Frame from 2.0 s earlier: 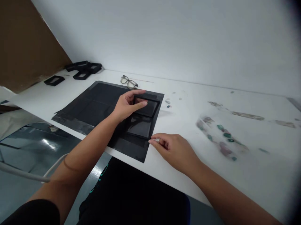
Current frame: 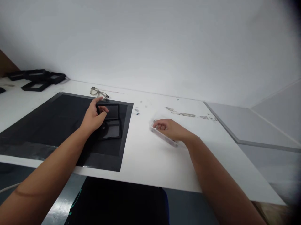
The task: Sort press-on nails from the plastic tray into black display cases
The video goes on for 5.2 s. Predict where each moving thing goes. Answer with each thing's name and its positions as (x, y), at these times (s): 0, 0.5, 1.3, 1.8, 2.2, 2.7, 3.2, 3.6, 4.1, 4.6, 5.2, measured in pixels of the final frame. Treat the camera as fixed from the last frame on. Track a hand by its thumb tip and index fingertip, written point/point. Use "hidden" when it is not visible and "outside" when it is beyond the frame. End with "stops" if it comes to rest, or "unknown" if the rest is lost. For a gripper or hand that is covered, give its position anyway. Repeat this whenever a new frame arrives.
pale translucent press-on nail: hidden hidden hidden (152, 148) (142, 145) (138, 142) (117, 133) (102, 126) (103, 127) hidden hidden
left hand: (105, 114)/(102, 98) (105, 112)/(94, 91) (111, 112)/(108, 95) (138, 151)/(139, 138) (137, 146)/(140, 143) (134, 143)/(140, 140) (115, 132)/(120, 128) (99, 131)/(101, 129) (101, 129)/(102, 130) (102, 130)/(109, 128) (97, 125)/(103, 124)
right hand: (155, 129)/(156, 129) (164, 125)/(166, 124) (178, 115)/(174, 124) (152, 150)/(154, 146) (139, 149)/(138, 149) (137, 145)/(138, 146) (137, 143)/(133, 144) (135, 148)/(132, 150) (135, 154)/(129, 142) (136, 154)/(130, 144) (136, 155)/(130, 147)

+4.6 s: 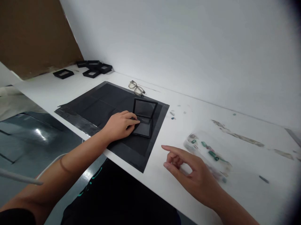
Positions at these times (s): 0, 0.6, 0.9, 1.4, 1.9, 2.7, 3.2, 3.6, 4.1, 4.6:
left hand: (134, 123)/(140, 123) (131, 117)/(136, 117) (131, 117)/(137, 116) (134, 119)/(137, 117) (135, 117)/(132, 122) (135, 121)/(138, 124) (133, 124)/(137, 118) stops
right hand: (166, 162)/(161, 149) (167, 164)/(160, 152) (165, 164)/(159, 152) (166, 163)/(161, 150) (168, 161)/(163, 149) (167, 160)/(162, 153) (168, 162)/(162, 155) stops

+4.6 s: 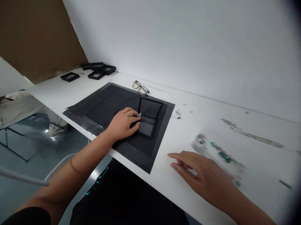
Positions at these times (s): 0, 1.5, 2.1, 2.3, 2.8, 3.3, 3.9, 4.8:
pale translucent press-on nail: (140, 115) hidden hidden hidden (139, 115) (139, 119) (140, 122) (142, 127)
left hand: (140, 123)/(142, 119) (135, 118)/(138, 107) (131, 117)/(136, 107) (133, 116)/(136, 107) (138, 115)/(139, 116) (138, 120)/(139, 118) (139, 121)/(136, 121) (139, 126)/(144, 126)

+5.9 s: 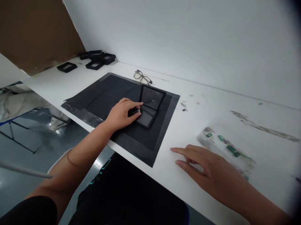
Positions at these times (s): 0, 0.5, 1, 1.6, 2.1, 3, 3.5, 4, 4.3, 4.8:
clear plastic tray of nails: (226, 150) (226, 150) (226, 150) (226, 150) (226, 150) (213, 154) (215, 157) stops
pale pinkish press-on nail: hidden hidden hidden hidden hidden hidden hidden hidden (199, 155) (240, 154)
left hand: (140, 113)/(143, 104) (136, 109)/(139, 97) (138, 107)/(139, 106) (139, 106)/(140, 105) (141, 106)/(144, 104) (209, 167)/(198, 157) (208, 165)/(192, 152) (200, 165)/(201, 146) (201, 166)/(198, 147) (199, 164)/(199, 150)
right hand: (178, 160)/(171, 149) (179, 162)/(171, 147) (180, 166)/(172, 149) (181, 165)/(172, 149) (206, 156)/(197, 149) (208, 150)/(202, 141) (208, 145)/(204, 150) (202, 154)/(193, 146) (200, 155)/(194, 156) (235, 155)/(238, 157)

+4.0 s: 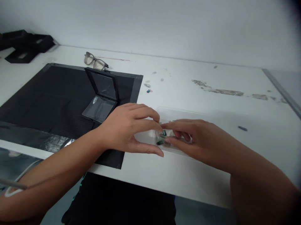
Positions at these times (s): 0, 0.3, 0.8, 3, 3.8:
clear plastic tray of nails: (180, 134) (180, 133) (180, 134) (173, 144) (174, 145)
pale pinkish press-on nail: hidden (164, 139) (194, 132) hidden hidden
left hand: (163, 154)/(162, 132) (163, 154)/(159, 134) (162, 152)/(160, 136) (173, 182)/(153, 153) (170, 179)/(154, 153)
right hand: (167, 137)/(160, 130) (165, 139)/(161, 142) (188, 136)/(194, 134) unknown

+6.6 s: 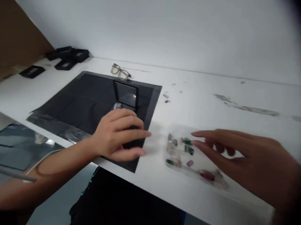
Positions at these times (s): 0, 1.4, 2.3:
clear plastic tray of nails: (198, 159) (195, 160) (190, 156)
left hand: (147, 153)/(150, 133) (181, 167)/(169, 164) (181, 172)/(179, 163)
right hand: (198, 144)/(194, 138) (188, 155)/(185, 158) (190, 151)/(197, 168)

